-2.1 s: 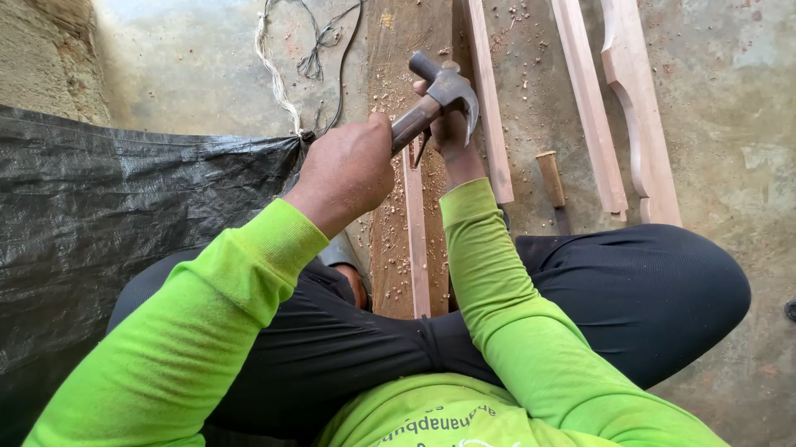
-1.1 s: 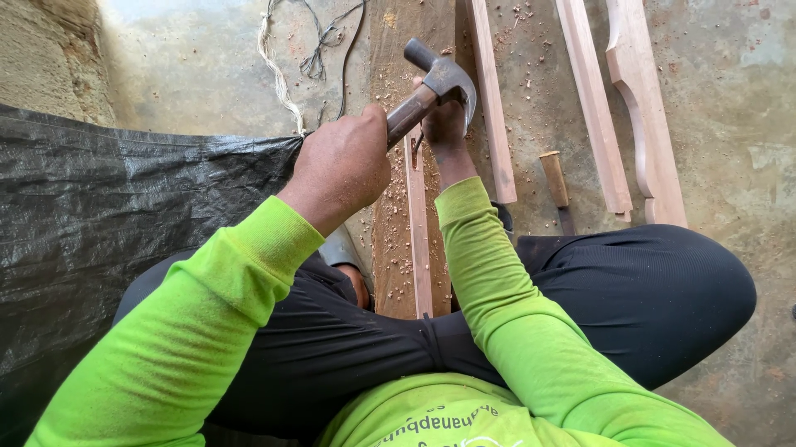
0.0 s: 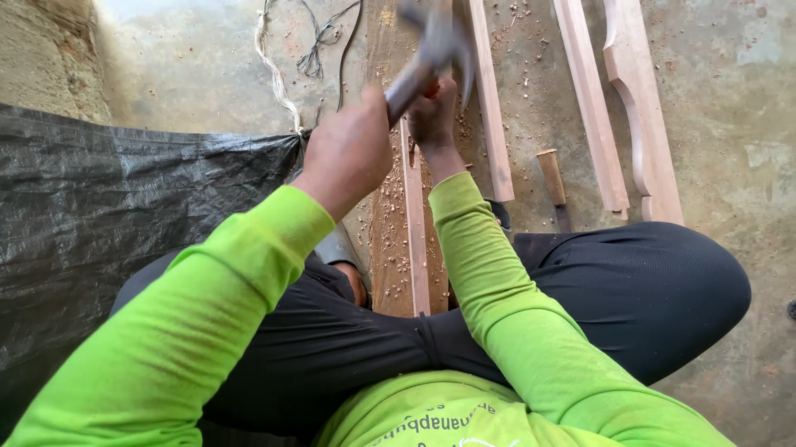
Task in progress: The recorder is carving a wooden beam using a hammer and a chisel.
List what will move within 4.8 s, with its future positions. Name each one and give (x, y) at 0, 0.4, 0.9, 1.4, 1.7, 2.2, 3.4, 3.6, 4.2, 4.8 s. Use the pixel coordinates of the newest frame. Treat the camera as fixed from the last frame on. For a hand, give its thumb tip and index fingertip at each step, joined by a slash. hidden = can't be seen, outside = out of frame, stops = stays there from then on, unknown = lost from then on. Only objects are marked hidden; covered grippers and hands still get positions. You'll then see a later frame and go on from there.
claw hammer: (418, 76) (411, 96) (414, 105) (416, 107) (415, 108) (433, 58) (416, 97) (416, 100) (410, 96) (408, 91)
narrow chisel with reddish handle: (424, 109) (429, 129) (426, 123) (427, 124) (426, 125) (427, 111) (421, 121) (421, 122) (422, 114) (430, 123)
left hand: (377, 131)/(368, 116) (369, 147)/(368, 130) (371, 150)/(365, 137) (370, 154)/(366, 139) (368, 155)/(364, 138) (391, 110)/(385, 95) (370, 146)/(367, 128) (370, 147)/(367, 129) (370, 141)/(366, 126) (361, 139)/(359, 124)
right hand: (406, 81)/(404, 100) (418, 84)/(419, 92) (435, 86)/(428, 87) (431, 87)/(422, 90) (431, 88)/(428, 89) (408, 75)/(410, 97) (411, 81)/(411, 82) (408, 83)/(411, 86) (403, 84)/(400, 96) (415, 81)/(414, 88)

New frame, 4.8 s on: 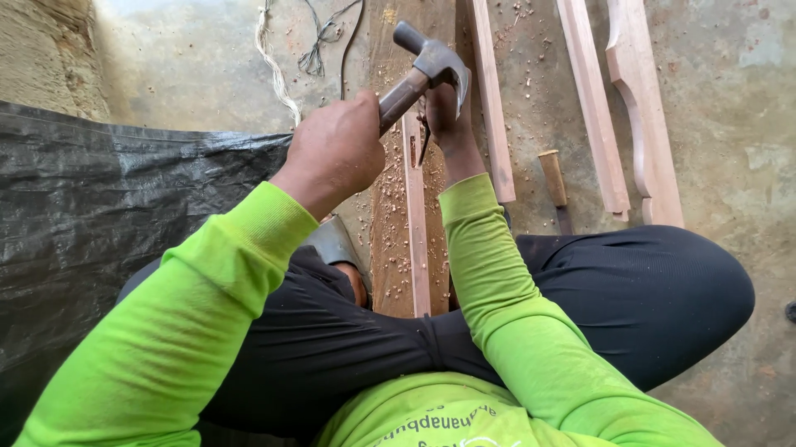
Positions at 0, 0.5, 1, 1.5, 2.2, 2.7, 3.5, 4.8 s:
claw hammer: (410, 88) (415, 94) (419, 86) (417, 87) (415, 83) (434, 52) (405, 85) (421, 60)
narrow chisel with reddish handle: (432, 120) (428, 117) (427, 111) (426, 110) (428, 112) (428, 104) (421, 110) (426, 102)
left hand: (362, 137)/(360, 121) (371, 143)/(367, 125) (380, 134)/(373, 117) (383, 131)/(376, 117) (370, 137)/(366, 119) (392, 118)/(381, 91) (367, 133)/(365, 117) (381, 117)/(369, 96)

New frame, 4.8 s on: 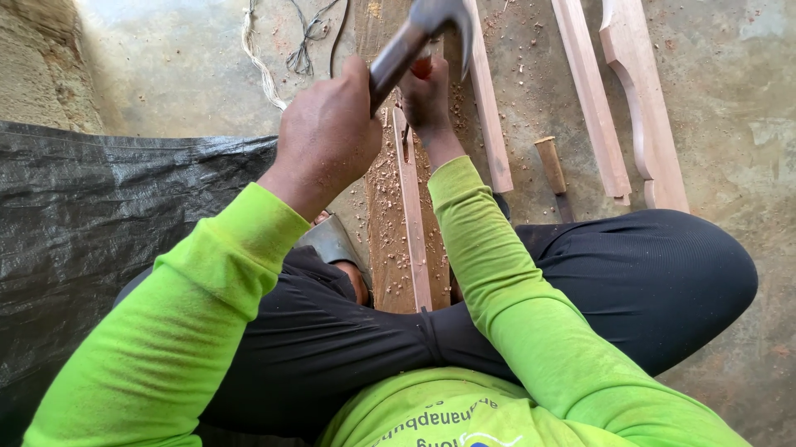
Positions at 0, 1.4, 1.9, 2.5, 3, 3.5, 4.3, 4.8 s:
claw hammer: (402, 51) (397, 76) (398, 62) (399, 24) (394, 68) (396, 74) (402, 74) (402, 70)
narrow chisel with reddish handle: (414, 94) (417, 107) (417, 96) (413, 88) (421, 109) (419, 102) (419, 95) (416, 95)
left hand: (365, 113)/(351, 92) (354, 131)/(351, 110) (355, 117)/(350, 96) (365, 89)/(352, 65) (352, 123)/(352, 103) (354, 130)/(349, 108) (366, 120)/(362, 99) (367, 118)/(362, 103)
right hand: (392, 59)/(396, 81) (408, 69)/(415, 81) (400, 56)/(401, 70) (392, 58)/(398, 70) (408, 72)/(416, 85) (411, 58)/(412, 72) (404, 63)/(399, 78) (398, 62)/(403, 84)

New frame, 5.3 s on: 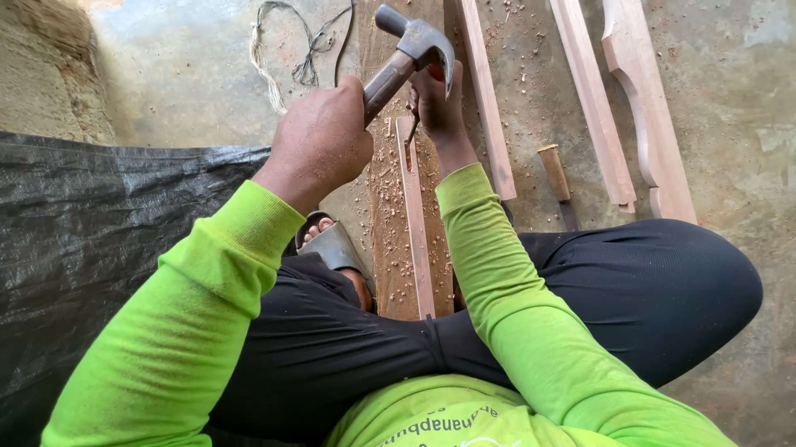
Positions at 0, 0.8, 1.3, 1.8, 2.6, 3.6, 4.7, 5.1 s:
narrow chisel with reddish handle: (422, 104) (409, 119) (426, 103) (419, 104) (416, 104) (410, 98) (414, 89) (413, 99)
right hand: (412, 65)/(416, 77) (387, 86)/(391, 97) (416, 60)/(418, 70) (404, 65)/(412, 72) (403, 72)/(411, 80) (400, 52)/(393, 73) (420, 37)/(417, 19) (387, 63)/(396, 68)

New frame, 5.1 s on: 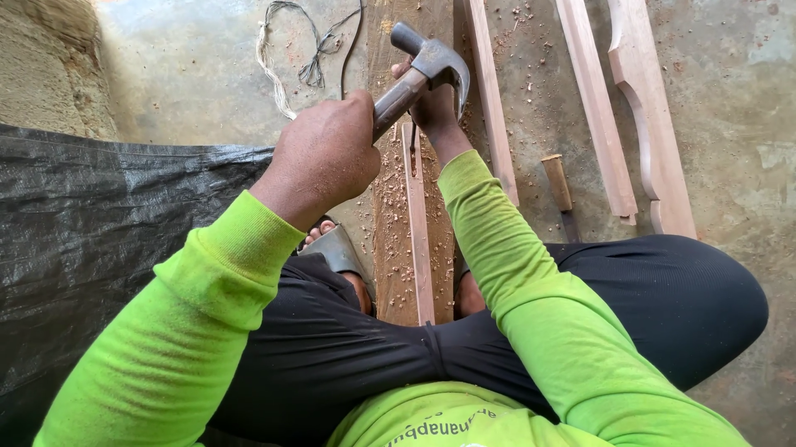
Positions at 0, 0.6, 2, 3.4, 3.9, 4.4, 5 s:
claw hammer: (405, 89) (392, 61) (395, 90) (418, 96) (389, 76) (392, 81) (399, 62)
narrow chisel with reddish handle: (418, 106) (414, 94) (431, 108) (416, 85) (413, 103) stops
left hand: (360, 147)/(354, 123) (361, 110)/(355, 95) (357, 144)/(350, 125) (372, 161)/(362, 138) (350, 146)/(342, 124) (350, 147)/(342, 123) (359, 126)/(347, 99)
right hand: (394, 70)/(402, 74) (394, 56)/(398, 76) (428, 73)/(430, 73) (401, 55)/(414, 64) (396, 61)/(394, 74) (402, 65)/(397, 79) (388, 74)/(392, 84)

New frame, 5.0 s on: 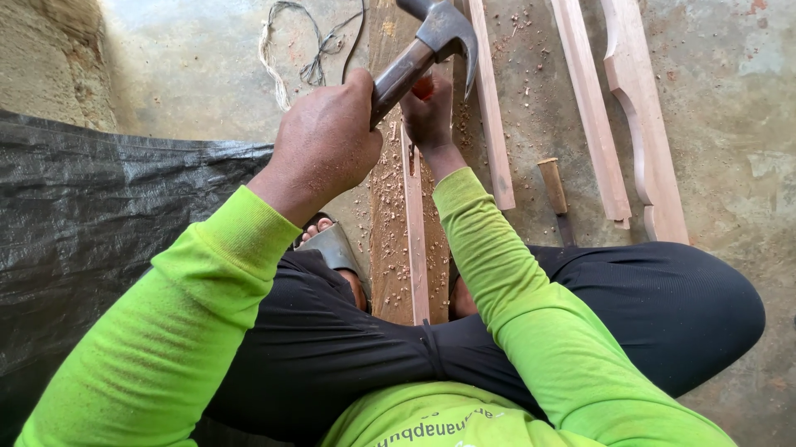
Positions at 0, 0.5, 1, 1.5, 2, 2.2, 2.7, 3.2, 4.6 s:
claw hammer: (408, 67) (404, 25) (405, 69) (397, 83) (400, 87) (400, 90) (428, 34) (409, 78) (408, 104)
narrow chisel with reddish handle: (417, 109) (417, 104) (418, 100) (432, 98) (430, 111) (431, 109) (421, 105) (422, 106) (426, 112)
left hand: (367, 129)/(355, 103) (379, 79)/(363, 55) (371, 113)/(365, 98) (355, 134)/(354, 113) (358, 138)/(355, 118) (357, 139)/(354, 120) (386, 99)/(377, 74) (373, 125)/(371, 107) (366, 159)/(359, 138)
right hand: (395, 78)/(399, 88) (403, 78)/(409, 91) (396, 71)/(399, 83) (432, 52)/(432, 49) (425, 64)/(423, 77) (429, 75)/(425, 81) (410, 73)/(413, 87) (406, 67)/(408, 84) (429, 66)/(422, 70)

